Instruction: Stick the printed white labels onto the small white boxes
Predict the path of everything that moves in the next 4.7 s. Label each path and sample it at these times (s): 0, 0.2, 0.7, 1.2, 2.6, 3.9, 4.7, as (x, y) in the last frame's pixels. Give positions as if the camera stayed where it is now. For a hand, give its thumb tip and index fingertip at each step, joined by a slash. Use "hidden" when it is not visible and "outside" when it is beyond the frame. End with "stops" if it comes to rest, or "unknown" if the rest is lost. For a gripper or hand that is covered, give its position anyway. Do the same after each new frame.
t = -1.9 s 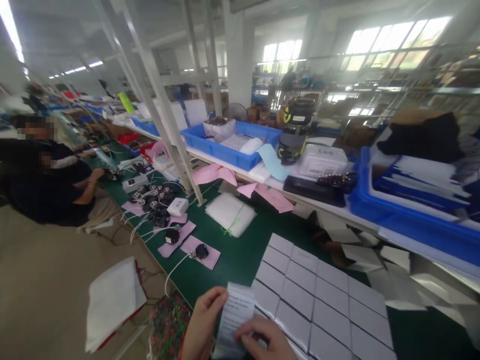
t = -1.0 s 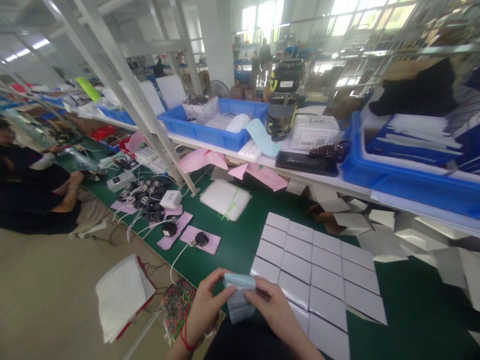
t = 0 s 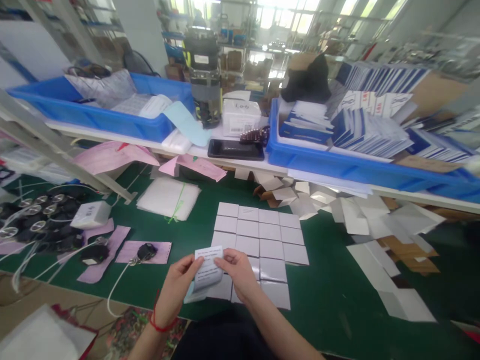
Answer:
strip of printed white labels on blue backing: (207, 271) (227, 268) (228, 255) (227, 242) (226, 247) (225, 248) (224, 254)
left hand: (207, 262)/(204, 270) (234, 284)/(235, 284) (220, 219)/(218, 222) (230, 205)/(227, 208) (230, 213)/(235, 206) unknown
right hand: (215, 259)/(216, 259) (233, 249)/(233, 251) (236, 219)/(234, 222) (234, 208)/(234, 210) (236, 207)/(233, 209) (230, 222)/(228, 225) (233, 220)/(231, 227)

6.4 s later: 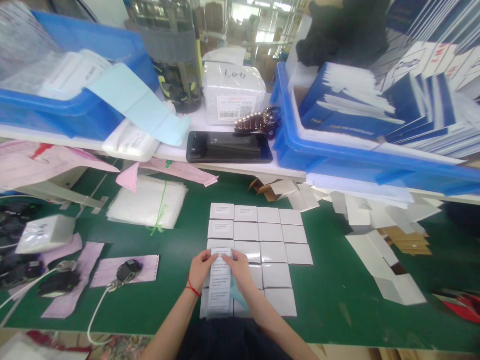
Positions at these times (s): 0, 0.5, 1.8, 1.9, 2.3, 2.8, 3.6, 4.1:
strip of printed white labels on blue backing: (220, 283) (219, 279) (219, 284) (221, 291) (223, 306) (217, 303) (223, 312) (224, 313)
left hand: (219, 254)/(217, 258) (212, 255)/(213, 252) (210, 261)/(217, 249) (210, 262)/(214, 252) (221, 284)/(217, 289) (214, 276)/(212, 281) (219, 292)/(227, 279) (221, 291)/(229, 278)
right hand: (223, 255)/(222, 256) (226, 249)/(225, 256) (224, 269)/(224, 273) (225, 280)/(226, 282) (226, 286)/(225, 283) (227, 279)/(225, 280) (228, 274)/(225, 283) (230, 273)/(228, 286)

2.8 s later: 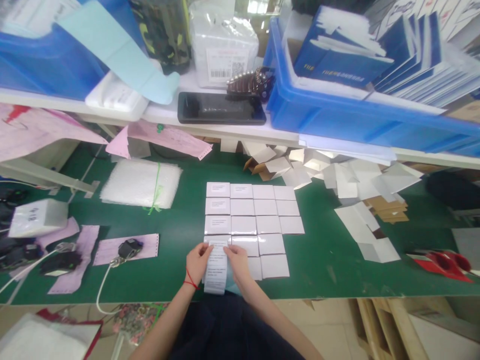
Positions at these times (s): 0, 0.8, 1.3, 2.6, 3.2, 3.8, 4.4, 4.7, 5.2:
strip of printed white labels on blue backing: (217, 269) (222, 276) (224, 277) (219, 274) (219, 294) (221, 292) (221, 288) (221, 288) (226, 293)
left hand: (213, 246)/(211, 251) (218, 260)/(225, 249) (219, 258)/(227, 247) (209, 260)/(215, 247) (220, 276)/(214, 282) (220, 282)/(221, 279) (211, 283)/(207, 292) (213, 286)/(214, 282) (218, 289)/(225, 277)
right hand: (225, 248)/(223, 250) (225, 244)/(223, 252) (227, 244)/(226, 255) (223, 256)/(223, 261) (220, 283)/(220, 277) (225, 280)/(225, 284) (229, 277)/(229, 277) (227, 272)/(226, 274) (227, 272)/(225, 276)

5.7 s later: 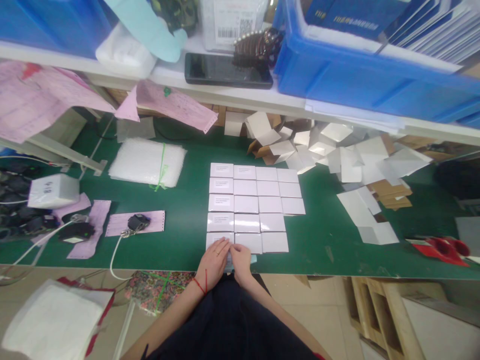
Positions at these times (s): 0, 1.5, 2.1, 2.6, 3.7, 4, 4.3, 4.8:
strip of printed white labels on blue backing: (229, 261) (251, 246) (249, 213) (250, 209) (249, 220) (248, 222) (250, 216) (248, 209)
left hand: (224, 255)/(232, 245) (244, 233)/(236, 241) (243, 188)/(240, 196) (243, 188)/(246, 184) (251, 200)/(252, 198) (249, 196)/(252, 188) (244, 194)/(251, 185) (237, 192)/(242, 184)
right hand: (230, 245)/(226, 250) (249, 230)/(247, 231) (253, 191)/(251, 194) (251, 182)/(248, 189) unknown

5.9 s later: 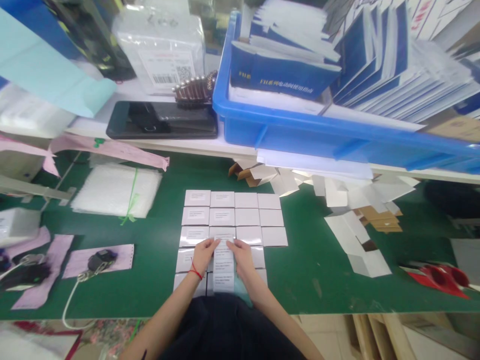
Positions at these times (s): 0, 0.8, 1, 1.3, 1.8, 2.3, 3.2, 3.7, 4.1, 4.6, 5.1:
strip of printed white labels on blue backing: (223, 265) (223, 267) (224, 269) (224, 270) (223, 273) (226, 284) (226, 288) (228, 292) (223, 284) (224, 305) (224, 311)
left hand: (221, 240)/(217, 250) (218, 247)/(224, 241) (220, 247)/(228, 239) (222, 245)/(234, 237) (208, 248)/(218, 237) (222, 268)/(219, 271) (219, 278)/(228, 267) (221, 276)/(235, 261) (204, 274)/(217, 258) (218, 292)/(214, 289) (222, 296)/(215, 305)
right hand: (227, 243)/(227, 244) (228, 236)/(229, 248) (228, 237)/(229, 248) (231, 239)/(229, 248) (223, 261)/(225, 265) (227, 267)/(227, 266) (230, 261)/(228, 264) (233, 262)/(227, 267) (228, 266)/(227, 266) (225, 304)/(225, 294) (227, 295)/(226, 291)

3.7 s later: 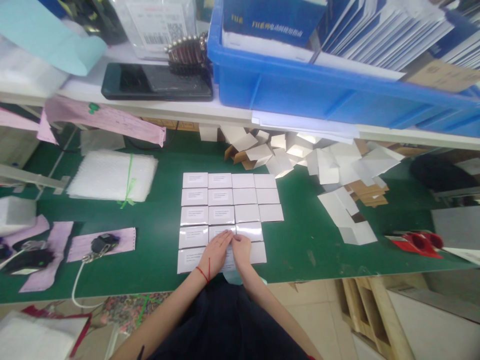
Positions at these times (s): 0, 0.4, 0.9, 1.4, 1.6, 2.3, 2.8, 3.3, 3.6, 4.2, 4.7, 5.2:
strip of printed white labels on blue backing: (229, 262) (224, 256) (226, 271) (226, 277) (226, 272) (229, 276) (232, 279) (226, 272) (229, 283) (255, 268) (256, 262) (260, 271)
left hand: (221, 248)/(234, 235) (206, 248)/(217, 233) (219, 261)/(215, 259) (224, 263)/(218, 272) (219, 259)/(215, 267) (223, 272)/(229, 261) (225, 273)/(234, 260) (208, 273)/(224, 257) (212, 270)/(221, 258) (254, 261)/(246, 268) (248, 255)/(245, 262) (255, 269)/(264, 258)
right hand: (232, 236)/(227, 241) (227, 240)/(227, 241) (226, 269)/(226, 263) (228, 263)/(227, 261) (229, 256)/(229, 263) (230, 254)/(232, 267) (233, 257)/(232, 269) (229, 258)/(233, 270) (233, 287)/(240, 289) (259, 258)/(257, 262) (263, 252)/(259, 256) (264, 251)/(259, 256)

